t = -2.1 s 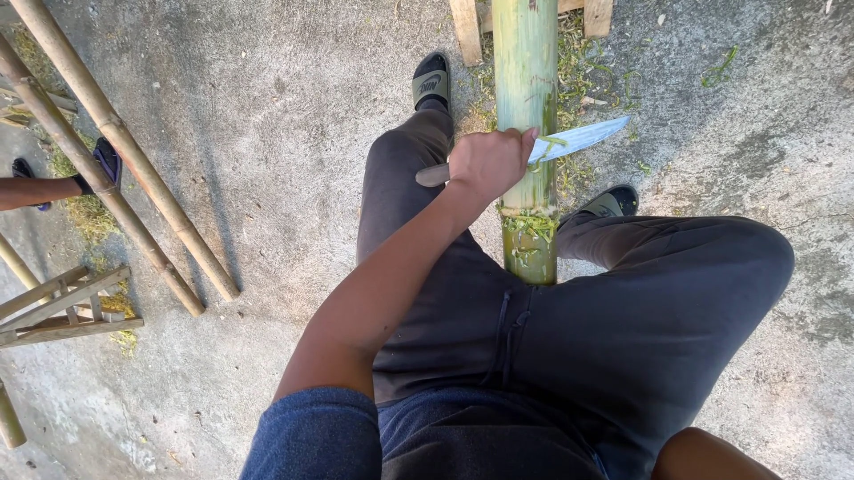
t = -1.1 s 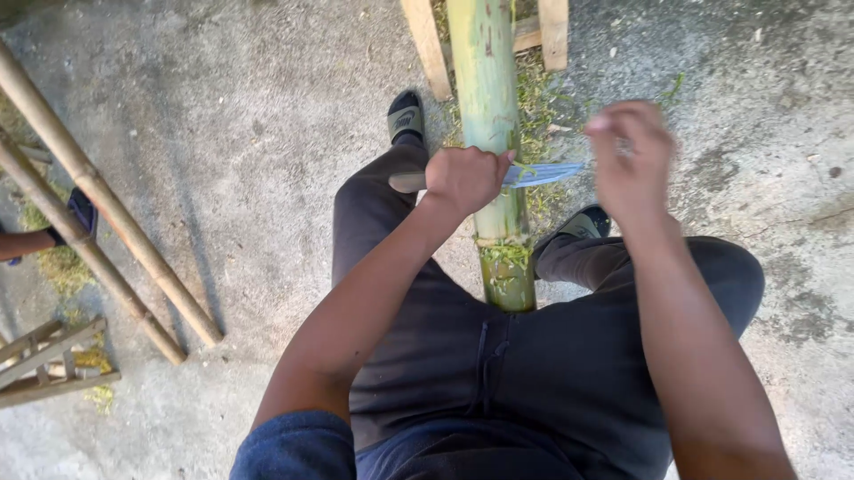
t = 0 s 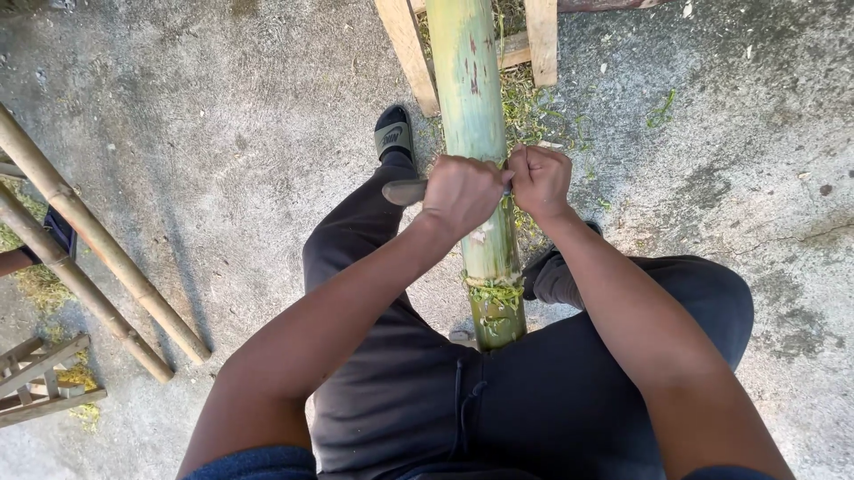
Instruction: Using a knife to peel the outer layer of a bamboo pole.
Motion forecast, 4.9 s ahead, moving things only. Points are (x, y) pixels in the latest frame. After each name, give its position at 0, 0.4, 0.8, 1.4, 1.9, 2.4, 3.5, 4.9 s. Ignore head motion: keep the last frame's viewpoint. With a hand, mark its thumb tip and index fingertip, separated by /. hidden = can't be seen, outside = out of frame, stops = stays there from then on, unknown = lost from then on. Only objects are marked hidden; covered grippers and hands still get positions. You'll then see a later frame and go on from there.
knife with dark handle: (480, 189) (480, 169) (481, 198) (494, 267) (484, 196) (477, 175) (493, 261) (476, 211)
left hand: (506, 176)/(475, 191) (509, 158)/(480, 172) (507, 182)/(479, 194) (516, 251)/(490, 262) (508, 181)/(479, 199) (507, 157)/(479, 174) (513, 242)/(489, 256) (499, 194)/(473, 211)
right hand: (517, 144)/(519, 171) (520, 128)/(518, 152) (517, 153)/(519, 174) (526, 220)/(531, 242) (512, 147)/(522, 177) (513, 119)/(518, 150) (518, 210)/(524, 232) (511, 157)/(521, 186)

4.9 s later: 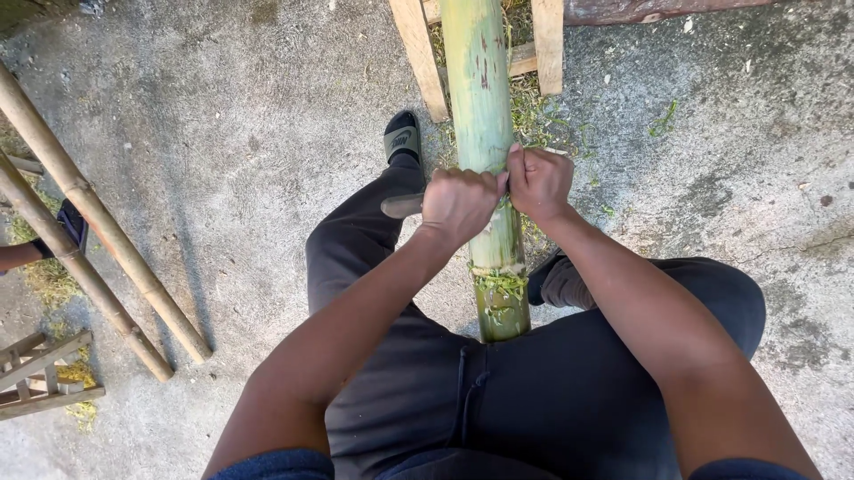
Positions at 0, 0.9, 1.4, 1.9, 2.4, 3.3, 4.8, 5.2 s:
knife with dark handle: (479, 197) (480, 182) (476, 164) (477, 171) (480, 173) (481, 251) (480, 241) (484, 153)
left hand: (502, 180)/(476, 197) (504, 163)/(480, 180) (503, 144)/(476, 161) (503, 154)/(475, 170) (505, 156)/(477, 172) (502, 235)/(477, 249) (503, 224)/(477, 239) (509, 137)/(485, 153)
right hand: (514, 145)/(523, 175) (516, 131)/(518, 162) (517, 109)/(521, 141) (514, 120)/(521, 150) (516, 122)/(521, 153) (511, 202)/(518, 228) (516, 188)/(523, 216) (519, 106)/(517, 135)

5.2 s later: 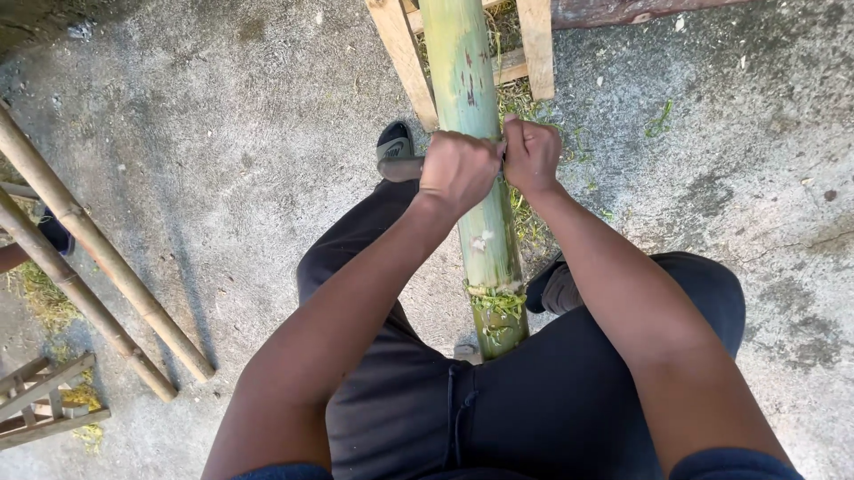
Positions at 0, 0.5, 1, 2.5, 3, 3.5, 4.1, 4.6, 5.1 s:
knife with dark handle: (474, 165) (473, 170) (471, 194) (477, 265) (475, 249) (474, 229) (480, 262) (482, 270) (473, 236)
left hand: (498, 148)/(475, 165) (499, 151)/(474, 169) (497, 176)/(473, 194) (499, 247)/(475, 262) (500, 232)/(475, 248) (498, 218)/(474, 230) (501, 245)/(478, 258) (501, 251)/(480, 264) (496, 220)/(471, 236)
right hand: (507, 116)/(507, 145) (506, 117)/(510, 145) (502, 143)/(504, 171) (506, 215)/(512, 240) (509, 199)/(518, 226) (510, 186)/(517, 210) (513, 214)/(519, 235) (512, 225)/(517, 241) (508, 193)/(515, 216)

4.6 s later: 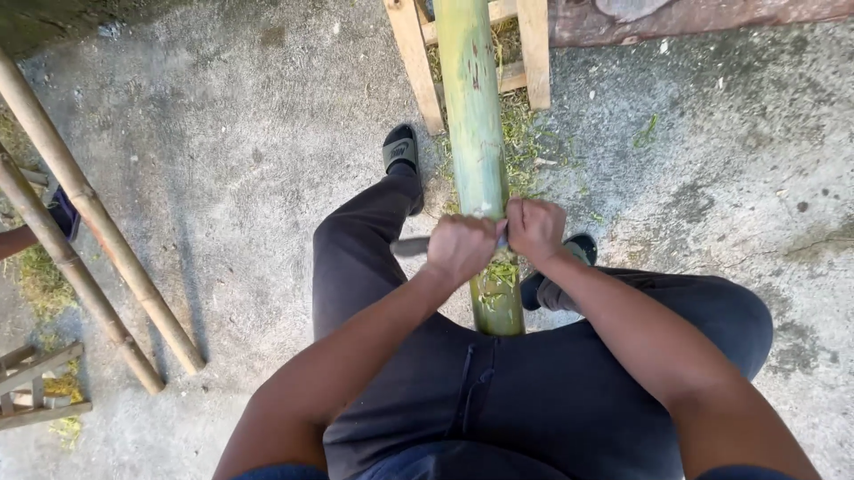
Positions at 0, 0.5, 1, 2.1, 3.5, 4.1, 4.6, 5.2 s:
knife with dark handle: (480, 241) (474, 207) (484, 214) (480, 227) (484, 207) (486, 236) (480, 225) (482, 221)
left hand: (500, 222)/(479, 235) (496, 190)/(472, 207) (502, 199)/(478, 213) (494, 211)/(473, 221) (500, 194)/(478, 206) (500, 219)/(480, 230) (492, 208)/(473, 220) (491, 208)/(474, 222)
right hand: (511, 198)/(515, 215) (509, 167)/(514, 191) (517, 173)/(523, 200) (511, 179)/(521, 207) (517, 165)/(525, 192) (517, 188)/(526, 206) (511, 174)/(519, 200) (512, 174)/(524, 201)

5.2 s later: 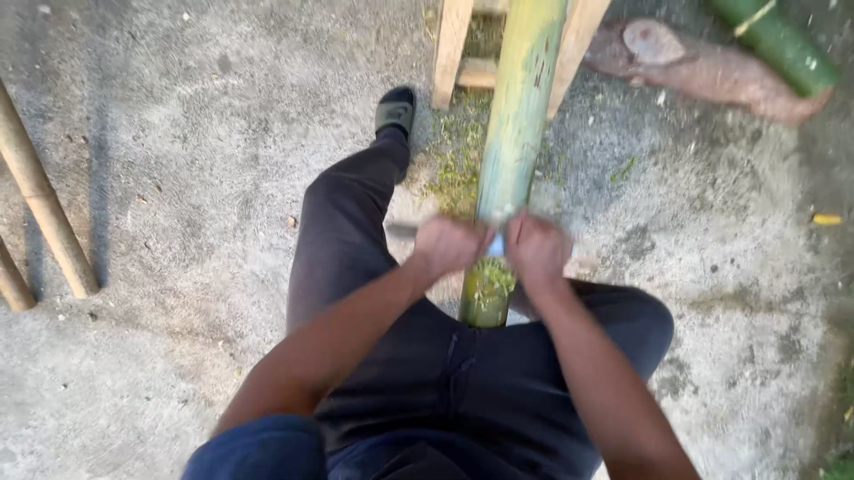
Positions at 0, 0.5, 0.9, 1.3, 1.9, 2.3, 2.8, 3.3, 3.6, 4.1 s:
knife with dark handle: (479, 243) (479, 245) (499, 250) (660, 166) (627, 177) (618, 161) (596, 251) (601, 221) (611, 203) (584, 211)
thick pale green bamboo pole: (511, 145) (511, 145) (511, 145) (511, 145) (511, 145) (502, 161) (522, 243) (520, 221) (509, 199) (459, 193)
left hand: (494, 234)/(470, 242) (494, 232)/(472, 238) (519, 239)/(497, 239) (535, 239)/(516, 179) (527, 286)/(541, 248) (508, 210)/(452, 162) (518, 323)/(493, 257) (489, 320)/(504, 247) (510, 260)/(506, 204) (474, 179)/(475, 169)
right hand: (520, 208)/(521, 235) (518, 210)/(520, 233) (534, 224)/(539, 251) (651, 195)/(619, 223) (620, 201)/(606, 211) (608, 198)/(589, 213) (596, 279)/(580, 295) (603, 258)/(595, 287) (616, 235)/(605, 267) (614, 220)/(615, 245)

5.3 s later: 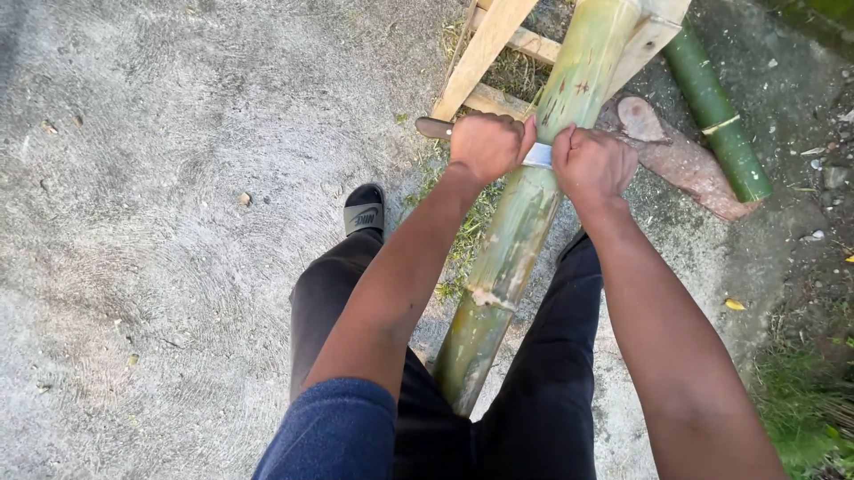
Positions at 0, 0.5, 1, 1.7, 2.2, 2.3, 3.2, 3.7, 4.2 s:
knife with dark handle: (523, 151) (516, 179) (498, 247) (516, 164) (505, 220) (516, 194) (519, 195) (513, 232) (505, 264)
left hand: (534, 122)/(509, 146) (529, 153)/(501, 173) (512, 224)/(483, 239) (527, 134)/(502, 163) (521, 192)/(494, 217) (530, 168)/(501, 196) (535, 169)/(510, 194) (526, 208)/(502, 230) (516, 240)/(496, 262)
right hand: (568, 124)/(571, 152) (562, 157)/(565, 185) (541, 227)/(542, 250) (562, 144)/(564, 170) (544, 204)/(552, 222) (555, 173)/(562, 193) (564, 176)/(564, 199) (554, 216)/(555, 237) (547, 248)/(549, 266)

